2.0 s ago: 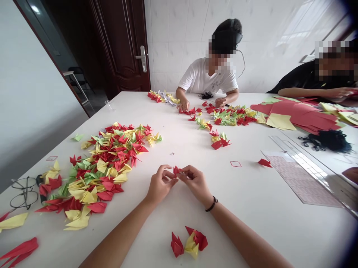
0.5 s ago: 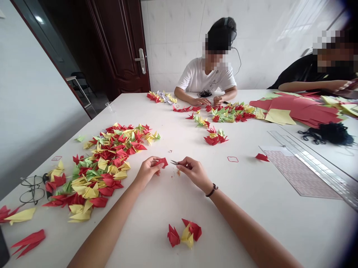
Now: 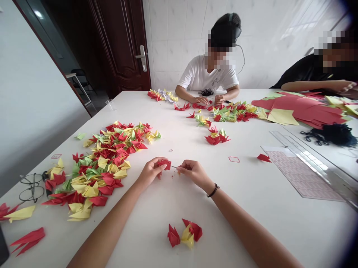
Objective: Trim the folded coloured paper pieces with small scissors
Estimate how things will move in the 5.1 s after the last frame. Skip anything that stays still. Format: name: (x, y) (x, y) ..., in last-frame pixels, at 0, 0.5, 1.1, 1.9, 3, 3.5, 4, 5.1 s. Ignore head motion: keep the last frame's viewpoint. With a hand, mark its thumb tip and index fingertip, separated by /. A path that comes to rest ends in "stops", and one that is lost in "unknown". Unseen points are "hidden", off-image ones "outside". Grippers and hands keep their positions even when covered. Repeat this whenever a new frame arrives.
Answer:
red folded paper crane: (164, 165) (162, 165) (159, 166) (159, 168) (162, 159) (160, 160) (165, 166) (168, 172)
left hand: (166, 165)/(167, 159) (168, 166)/(165, 155) (167, 169)/(163, 156) (171, 171)/(165, 155) (164, 163)/(164, 161) (163, 163)/(163, 163) (165, 170)/(167, 165) (167, 172)/(169, 172)
right hand: (178, 168)/(181, 173) (175, 169)/(179, 174) (172, 172)/(174, 174) (172, 172)/(172, 174) (174, 170)/(175, 171) (177, 167)/(175, 164) (177, 168)/(175, 169) (173, 172)/(179, 174)

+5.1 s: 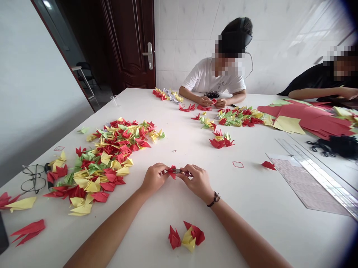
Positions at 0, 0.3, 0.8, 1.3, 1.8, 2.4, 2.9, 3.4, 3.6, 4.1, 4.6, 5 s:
left hand: (170, 173)/(173, 173) (171, 172)/(172, 174) (171, 173)/(172, 173) (170, 171)/(172, 169) (171, 175)/(179, 165) (176, 175)/(177, 172) (175, 172)/(177, 171) (175, 172)/(175, 174) (177, 176)/(178, 174) (176, 171)/(174, 173) (175, 170)/(175, 172) (173, 169)/(172, 171)

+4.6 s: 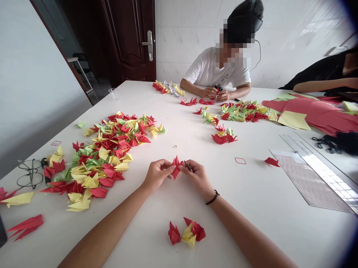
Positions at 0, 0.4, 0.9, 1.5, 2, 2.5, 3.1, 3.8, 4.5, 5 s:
small scissors: (188, 167) (185, 167) (187, 168) (187, 168) (187, 168) (188, 167) (190, 171) (197, 169) (189, 173) (217, 152)
red folded paper crane: (176, 167) (173, 166) (175, 168) (175, 170) (175, 170) (175, 169) (176, 171) (178, 172) (178, 168) (219, 142)
left hand: (176, 166)/(175, 168) (174, 165)/(173, 166) (175, 168)/(174, 167) (175, 167)/(174, 167) (175, 168)/(174, 167) (175, 167)/(174, 167) (177, 170)/(176, 167) (176, 169)/(177, 169) (175, 166)/(176, 167) (171, 163)/(172, 162)
right hand: (180, 165)/(182, 169) (180, 169)/(183, 170) (180, 169)/(185, 171) (181, 170)/(186, 172) (182, 170)/(185, 173) (181, 169)/(186, 173) (181, 170)/(180, 169) (188, 165)/(191, 172) (179, 173)/(180, 171) (203, 150)/(211, 144)

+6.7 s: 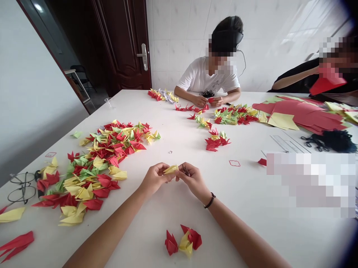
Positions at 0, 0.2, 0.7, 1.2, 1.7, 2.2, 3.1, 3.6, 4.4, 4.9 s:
small scissors: (186, 173) (178, 167) (175, 171) (176, 171) (175, 171) (176, 174) (180, 175) (179, 176) (180, 175) (182, 173)
yellow folded paper crane: (171, 170) (163, 165) (163, 165) (163, 165) (163, 165) (162, 167) (171, 176) (172, 179) (173, 179) (173, 176)
left hand: (175, 174)/(172, 170) (167, 167)/(164, 168) (166, 166)/(163, 166) (167, 167)/(166, 166) (169, 169)/(168, 167) (170, 169)/(166, 169) (167, 177)/(172, 165) (170, 179)/(173, 174) (174, 177)/(172, 175) (172, 176)/(173, 178)

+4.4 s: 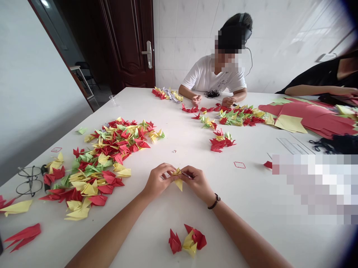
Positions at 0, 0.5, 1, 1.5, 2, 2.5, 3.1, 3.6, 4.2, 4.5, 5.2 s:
yellow folded paper crane: (178, 179) (178, 175) (178, 175) (178, 175) (176, 177) (177, 176) (178, 176) (173, 172) (174, 175) stops
left hand: (179, 176)/(177, 174) (178, 175)/(178, 178) (177, 175)/(177, 179) (176, 174)/(176, 176) (176, 175)/(175, 176) (177, 174)/(177, 176) (177, 176)/(177, 177) (173, 172)/(172, 173) stops

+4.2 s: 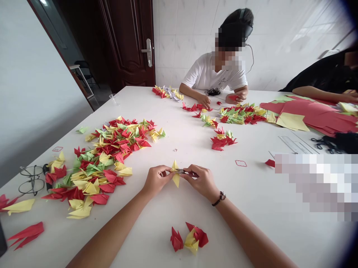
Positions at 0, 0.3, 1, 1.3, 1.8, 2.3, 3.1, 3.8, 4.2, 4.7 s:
small scissors: (185, 172) (186, 173) (186, 172) (186, 172) (185, 172) (189, 173) (186, 180) (193, 173) (192, 175) (189, 177)

